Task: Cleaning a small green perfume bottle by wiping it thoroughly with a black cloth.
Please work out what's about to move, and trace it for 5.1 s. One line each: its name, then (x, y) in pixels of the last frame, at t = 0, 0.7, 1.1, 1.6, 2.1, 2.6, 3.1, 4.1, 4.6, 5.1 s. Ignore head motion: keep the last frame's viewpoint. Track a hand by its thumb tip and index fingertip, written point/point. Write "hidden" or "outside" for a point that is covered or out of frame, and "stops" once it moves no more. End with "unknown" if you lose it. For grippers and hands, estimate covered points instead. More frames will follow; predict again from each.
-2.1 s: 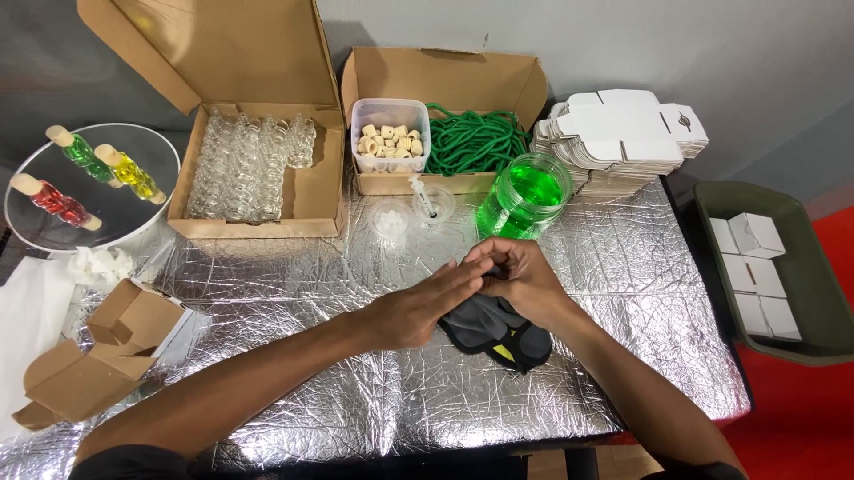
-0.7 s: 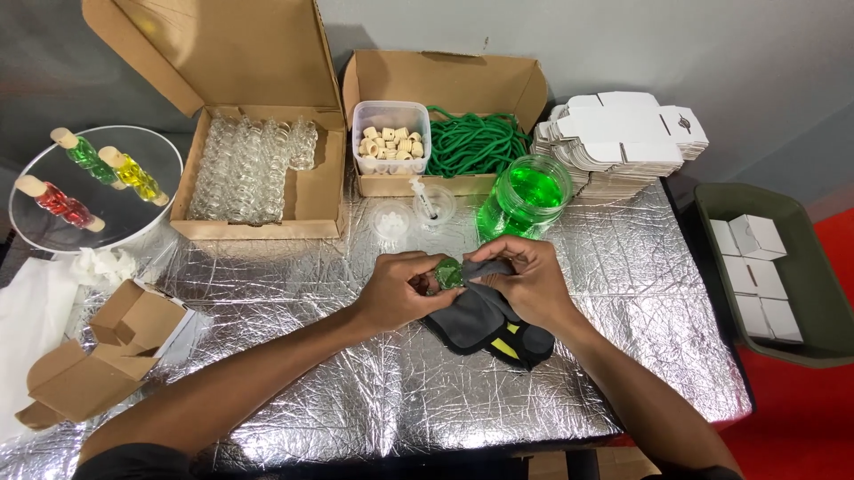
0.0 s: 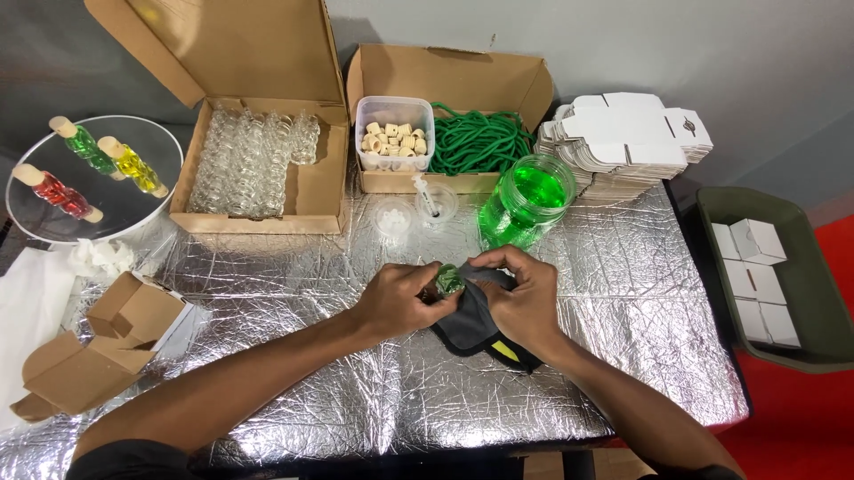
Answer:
small green perfume bottle: (448, 280) (447, 263) (447, 260) (448, 256) (447, 274) (434, 252) (428, 241) (448, 267) (447, 274) (448, 266)
black cloth with yellow patch: (478, 319) (485, 306) (486, 304) (485, 305) (486, 318) (478, 313) (477, 306) (476, 323) (473, 326) (491, 301)
left hand: (459, 296)/(444, 277) (455, 276)/(450, 244) (455, 275)/(453, 238) (453, 272)/(451, 232) (466, 283)/(467, 253) (451, 266)/(448, 231) (432, 247)/(439, 226) (454, 273)/(450, 244) (453, 282)/(451, 248) (448, 267)/(456, 238)
right hand: (470, 268)/(468, 259) (484, 252)/(491, 241) (488, 247)/(481, 239) (480, 247)/(479, 236) (476, 265)/(470, 257) (482, 254)/(468, 239) (475, 257)/(467, 237) (464, 288)/(462, 271) (475, 280)/(466, 289) (508, 250)/(485, 242)

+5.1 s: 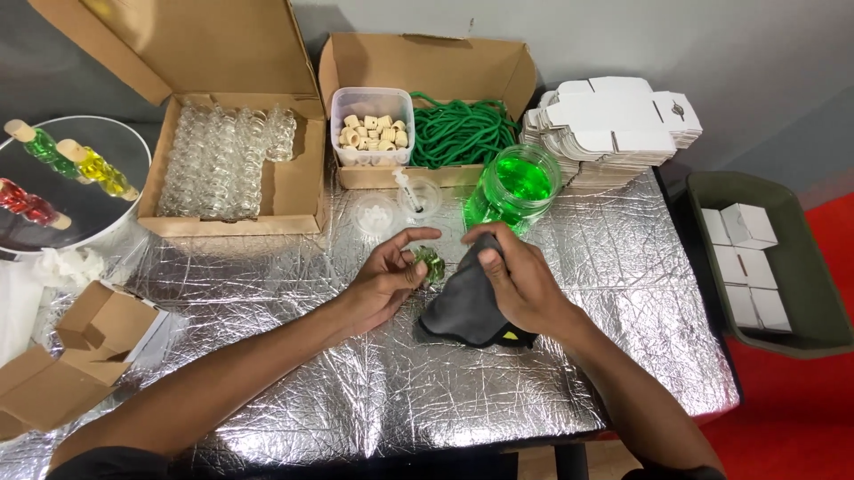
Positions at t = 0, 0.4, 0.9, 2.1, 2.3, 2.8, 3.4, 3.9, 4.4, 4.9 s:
small green perfume bottle: (430, 264) (427, 257) (428, 272) (436, 288) (433, 273) (426, 259) (423, 265) (427, 259) stops
black cloth with yellow patch: (472, 301) (455, 322) (461, 335) (469, 346) (469, 332) (469, 300) (462, 316) (461, 301) (469, 305) (471, 301)
left hand: (428, 266)/(438, 234) (425, 259)/(437, 231) (430, 286)/(442, 244) (435, 306)/(452, 253) (431, 279)/(442, 238) (421, 256)/(433, 224) (429, 275)/(434, 232) (428, 263)/(428, 234) (438, 263)/(429, 238) (435, 291)/(436, 227)
right hand: (488, 248)/(466, 240) (442, 284)/(448, 272) (435, 297)/(439, 272) (457, 324)/(428, 282) (452, 296)/(449, 264) (470, 254)/(455, 251) (426, 280)/(435, 288) (444, 307)/(450, 278) (459, 266)/(447, 254) (452, 256)/(455, 239)

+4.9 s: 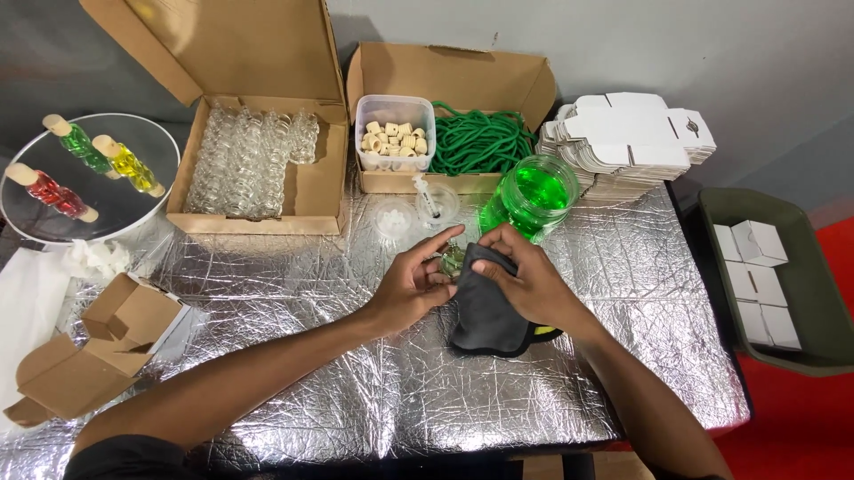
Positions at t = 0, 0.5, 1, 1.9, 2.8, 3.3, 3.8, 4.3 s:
small green perfume bottle: (452, 261) (451, 270) (447, 259) (445, 273) (448, 286) stops
left hand: (454, 296)/(457, 233) (455, 291)/(458, 239) (450, 282)/(449, 235) (452, 283)/(447, 246) (453, 296)/(448, 271) stops
right hand: (473, 262)/(475, 245) (480, 259)/(473, 233) (484, 283)/(470, 250) (463, 281)/(461, 270) (464, 290)/(465, 286) (454, 289)/(454, 282) (462, 286)/(460, 279) (461, 281)/(460, 276)

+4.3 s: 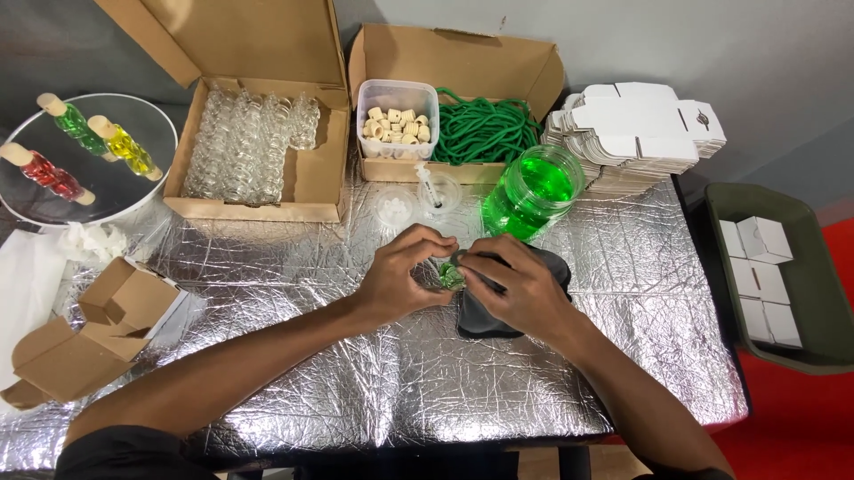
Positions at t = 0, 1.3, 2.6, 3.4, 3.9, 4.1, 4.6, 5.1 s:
black cloth with yellow patch: (504, 296) (505, 297) (507, 296) (513, 302) (527, 310) (525, 312) (517, 307) (514, 306)
right hand: (462, 272)/(461, 266) (450, 292)/(447, 292) (452, 291)/(450, 291) (456, 294)/(450, 298) (478, 293)/(476, 296) (474, 299)/(474, 301) (462, 299)/(462, 299) (456, 288)/(455, 285)

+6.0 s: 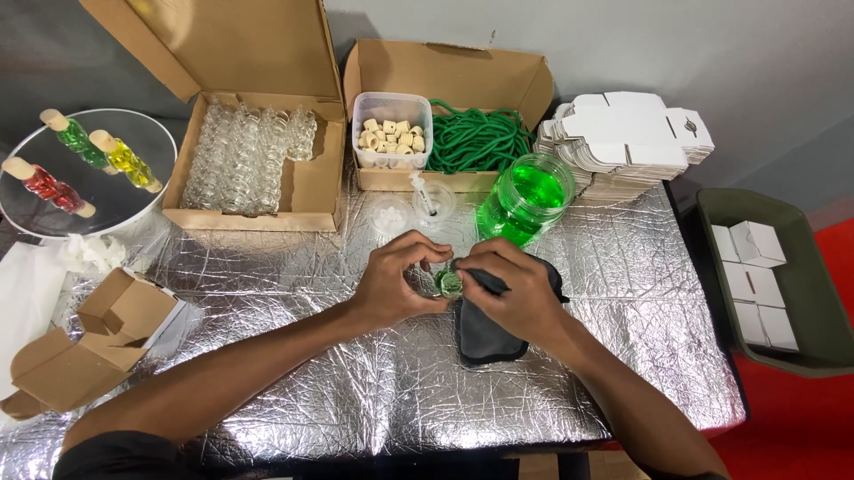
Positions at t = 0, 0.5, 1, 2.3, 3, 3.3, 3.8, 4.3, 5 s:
black cloth with yellow patch: (499, 316) (502, 312) (516, 318) (497, 310) (497, 310) (495, 319) stops
right hand: (459, 274)/(456, 269) (438, 308)/(435, 307) (477, 307)/(473, 310) (455, 299)/(452, 298) (444, 303)/(443, 301) (457, 275)/(458, 266) (462, 275)/(462, 262) (448, 295)/(446, 282) (461, 270)/(458, 265)

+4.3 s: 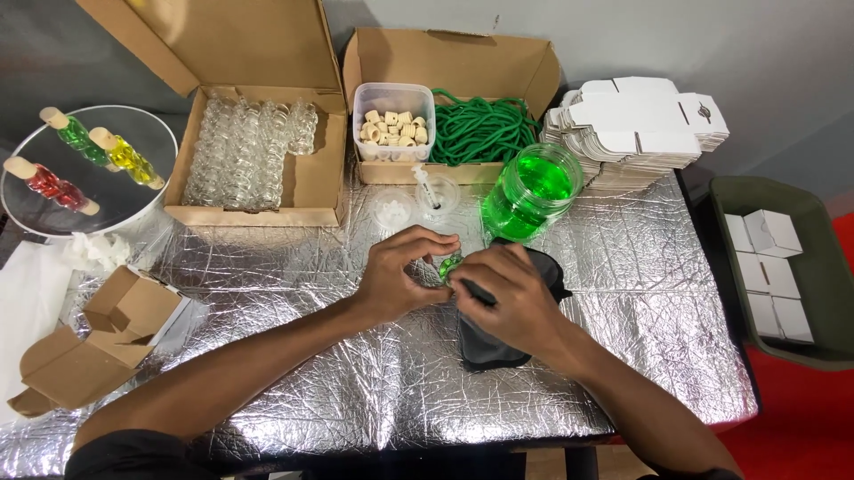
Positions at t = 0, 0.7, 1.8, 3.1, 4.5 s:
black cloth with yellow patch: (500, 316) (500, 318) (499, 314) (489, 296) (499, 307)
left hand: (459, 287)/(456, 251) (455, 289)/(456, 251) (457, 294)/(452, 261) (452, 274)/(442, 237) (451, 278)/(443, 242)
right hand: (452, 291)/(449, 278) (464, 265)/(461, 261) (452, 268)/(455, 261) (477, 259)/(457, 249) (454, 288)/(445, 284)

